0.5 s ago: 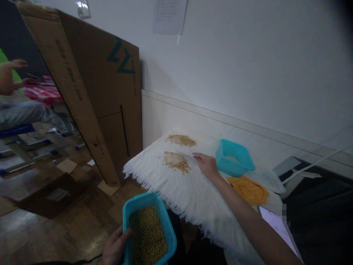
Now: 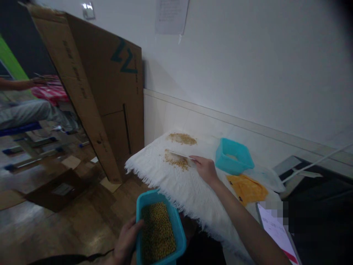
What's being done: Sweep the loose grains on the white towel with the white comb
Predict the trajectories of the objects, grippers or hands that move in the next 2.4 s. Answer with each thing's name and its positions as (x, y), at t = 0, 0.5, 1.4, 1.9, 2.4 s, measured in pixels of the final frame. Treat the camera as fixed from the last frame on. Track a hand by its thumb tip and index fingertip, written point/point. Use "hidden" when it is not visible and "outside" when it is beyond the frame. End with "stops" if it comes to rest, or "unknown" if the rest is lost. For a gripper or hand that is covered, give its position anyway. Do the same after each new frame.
white comb: (179, 155) (200, 155) (201, 159) (197, 166) (197, 169)
right hand: (193, 159)/(188, 158) (208, 158)/(209, 157) (209, 161)/(209, 160) (204, 171)/(203, 169) (204, 176)/(202, 174)

